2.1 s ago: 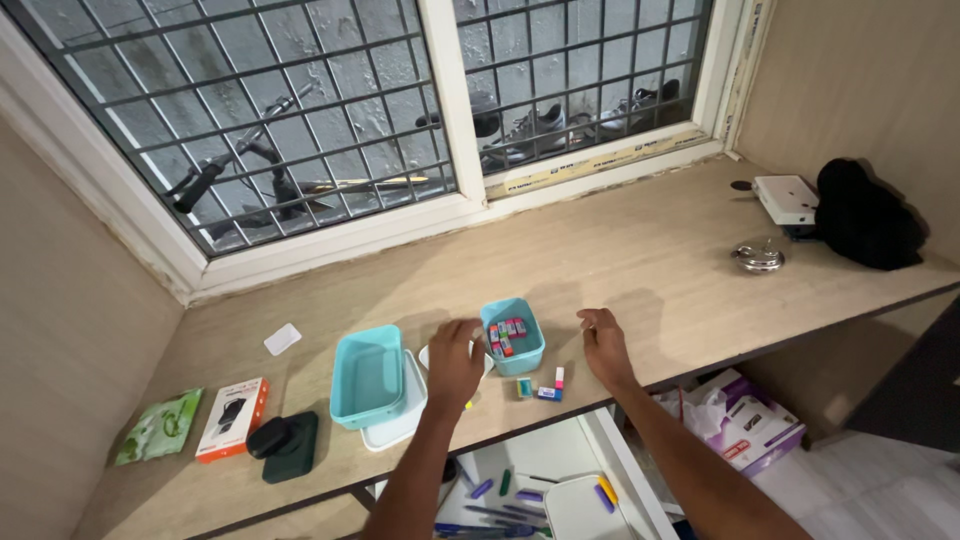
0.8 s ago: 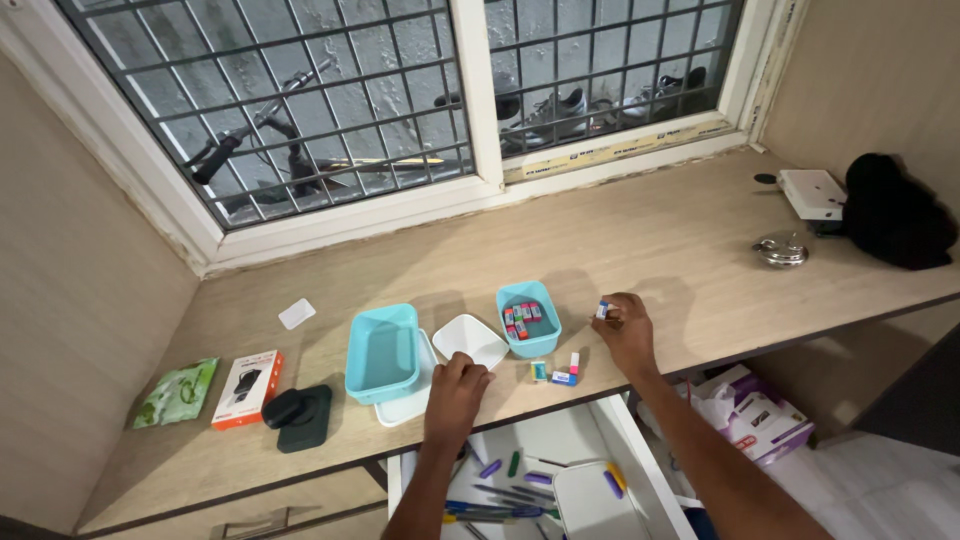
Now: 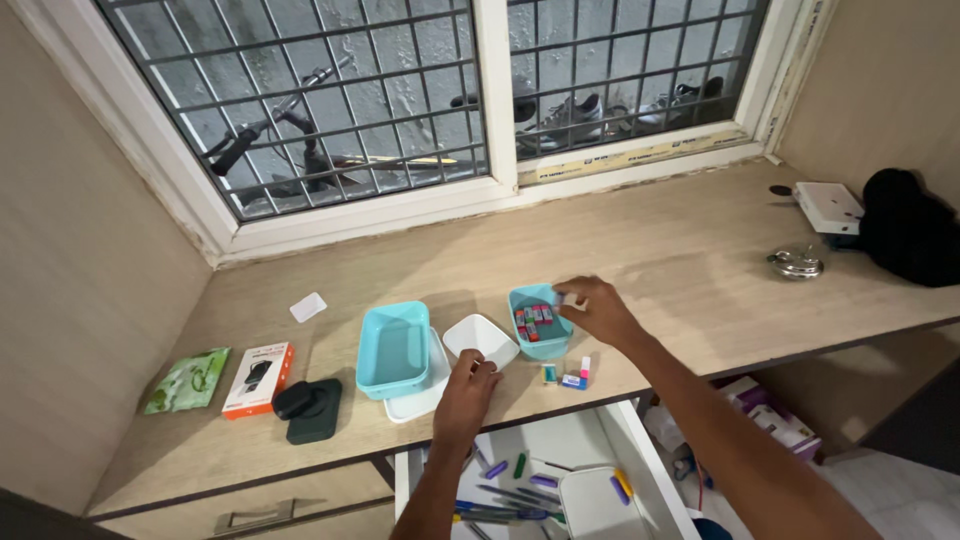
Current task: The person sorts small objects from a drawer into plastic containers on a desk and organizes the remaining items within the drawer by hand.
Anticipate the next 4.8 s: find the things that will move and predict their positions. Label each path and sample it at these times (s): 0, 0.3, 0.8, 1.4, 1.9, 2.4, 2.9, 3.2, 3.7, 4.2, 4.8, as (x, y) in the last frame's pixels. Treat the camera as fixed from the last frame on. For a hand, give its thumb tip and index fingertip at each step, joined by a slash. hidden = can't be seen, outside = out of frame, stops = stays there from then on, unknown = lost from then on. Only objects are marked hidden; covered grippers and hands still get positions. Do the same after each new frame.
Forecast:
yellow-tipped blue eraser: hidden hidden hidden hidden hidden hidden hidden hidden hidden (542, 390) (586, 296)
left hand: (500, 377)/(494, 369) (497, 378)/(492, 371) (499, 380)/(494, 372) (498, 378)/(493, 368) (498, 378)/(493, 370) (500, 378)/(493, 369) (501, 379)/(494, 368) (499, 377)/(494, 366) (503, 378)/(503, 370) (523, 384)/(518, 372) (483, 384)/(480, 359)
right hand: (560, 310)/(556, 291) (547, 328)/(537, 320) (549, 330)/(539, 322) (552, 326)/(541, 317) (553, 323)/(543, 322) (550, 331)/(546, 329) (551, 329)/(543, 325) (550, 300)/(541, 299) (540, 370)/(533, 353) (551, 405)/(540, 372) (583, 309)/(584, 281)

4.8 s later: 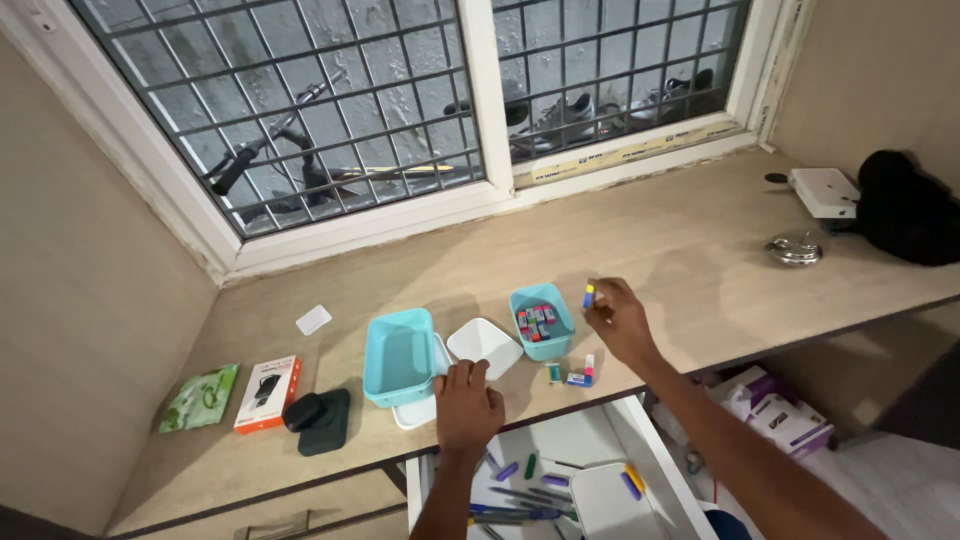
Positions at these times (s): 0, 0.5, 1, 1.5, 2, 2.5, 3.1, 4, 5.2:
yellow-tipped blue eraser: (588, 297) (553, 315) hidden hidden hidden hidden hidden hidden hidden
green and yellow sharpener: (554, 374) (554, 374) (554, 374) (554, 374) (545, 375) (514, 365) (519, 320) hidden hidden
left hand: (490, 390)/(486, 366) (481, 396)/(484, 370) (471, 394)/(479, 376) (549, 389)/(534, 366) (562, 387)/(538, 370) (516, 377)/(513, 349) (518, 328)/(521, 304) (535, 335)/(534, 328) (534, 334)/(545, 329)
right hand: (586, 311)/(586, 282) (562, 334)/(549, 311) (561, 328)/(549, 319) (557, 330)/(553, 317) (591, 300)/(591, 295) (608, 316)/(610, 314) (604, 320)/(606, 319) stops

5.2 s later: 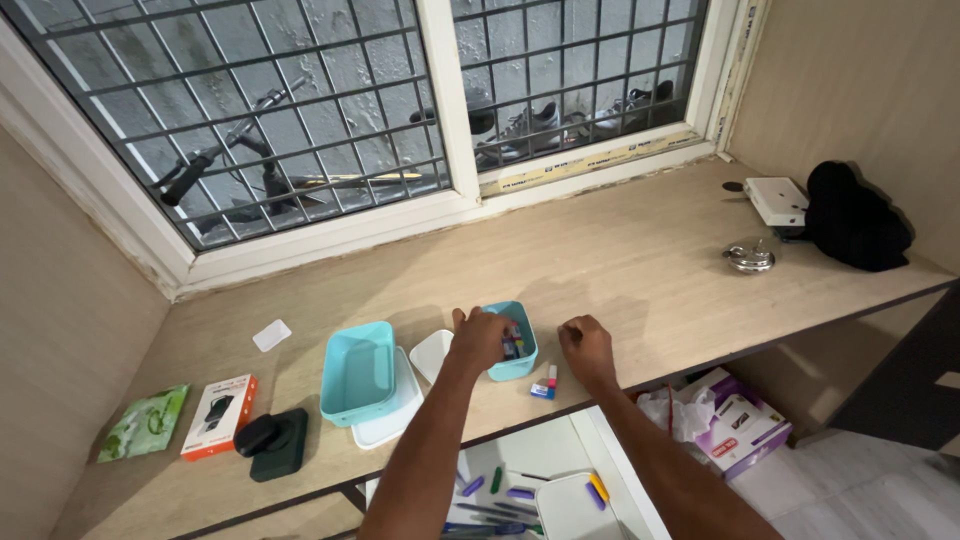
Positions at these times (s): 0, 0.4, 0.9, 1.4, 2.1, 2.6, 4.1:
blue-sleeved eraser: (542, 391) (534, 395) (525, 399) (515, 403) (491, 332) (483, 331) hidden
pink and white eraser: (552, 375) (552, 375) (552, 375) (544, 371) (542, 367) (542, 367) (490, 316)
left hand: (495, 343)/(507, 338) (565, 396)/(551, 379) (539, 395)/(537, 380) (521, 406)/(509, 389) (492, 347)/(495, 324) (480, 340)/(485, 325) (501, 398)/(476, 351)
right hand: (561, 328)/(565, 329) (564, 328)/(565, 326) (561, 335)/(558, 331) (543, 380)/(542, 361) (536, 387)/(538, 364) (535, 385)/(541, 363) (492, 323)/(494, 313)

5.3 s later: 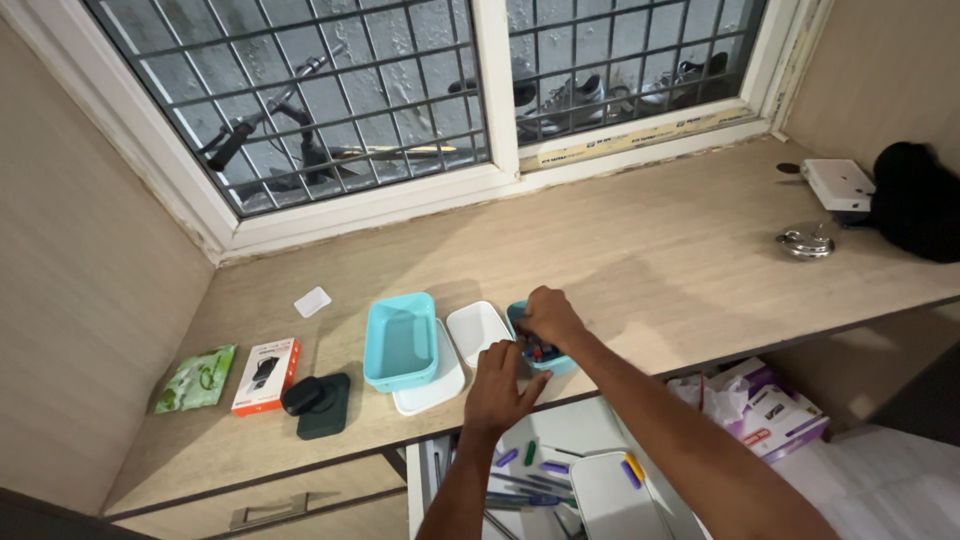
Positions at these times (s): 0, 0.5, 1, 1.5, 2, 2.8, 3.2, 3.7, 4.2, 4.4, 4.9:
small teal plastic container: (542, 339) (541, 341) (538, 337) (539, 338) (542, 338) (545, 335) (545, 335) (555, 327) (600, 305) stops
left hand: (547, 376)/(524, 344) (546, 375)/(524, 345) (544, 371)/(524, 342) (543, 372)/(523, 342) (545, 373)/(524, 338) (544, 372)/(520, 335) (544, 371)/(518, 335) (530, 374)/(518, 329) (486, 382)/(496, 357) (478, 469)/(494, 455) (503, 533)/(500, 517)
right hand: (522, 323)/(533, 317) (524, 326)/(525, 317) (526, 332)/(529, 331) (529, 329)/(528, 330) (530, 326)/(528, 324) (535, 342)/(532, 337) (539, 323)/(534, 314) (575, 368)/(576, 348) (612, 342)/(617, 319) (615, 343)/(620, 303) (582, 471)/(580, 464)

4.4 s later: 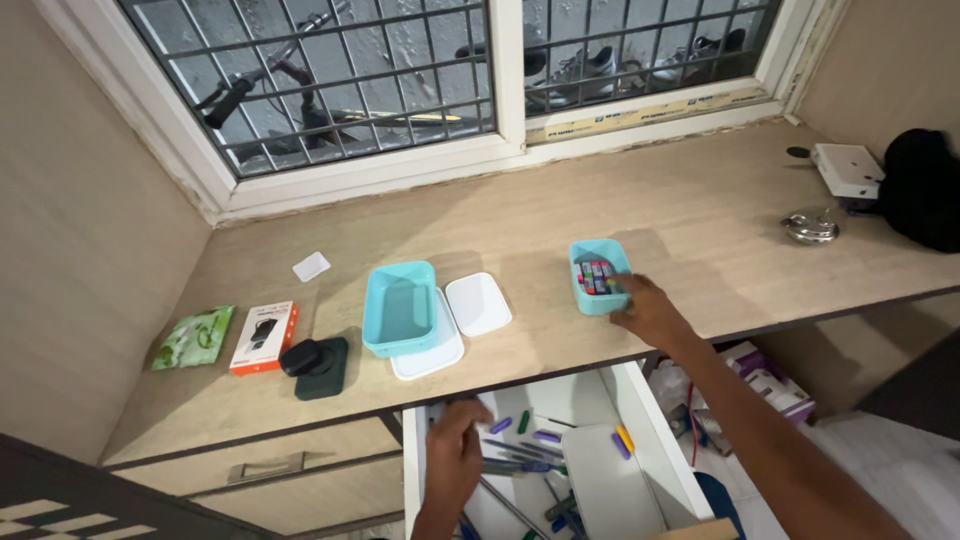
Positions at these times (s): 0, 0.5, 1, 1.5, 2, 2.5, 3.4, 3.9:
purple pen cap: (499, 424) (499, 424) (499, 424) (499, 424) (499, 424) (510, 425) (530, 426) (540, 430)
left hand: (469, 430)/(485, 417) (490, 492)/(487, 477) (472, 432)/(472, 429) (491, 428)/(490, 418) (491, 427)/(491, 421) (491, 437)/(489, 434) (522, 437)/(518, 434) (508, 417)/(517, 412)
right hand: (609, 315)/(617, 276) (570, 435)/(568, 429) (567, 456)/(567, 452) (568, 451)/(566, 449) (540, 425)/(528, 422) (540, 436)/(526, 425) (533, 424)/(533, 426) (538, 414)/(538, 423)

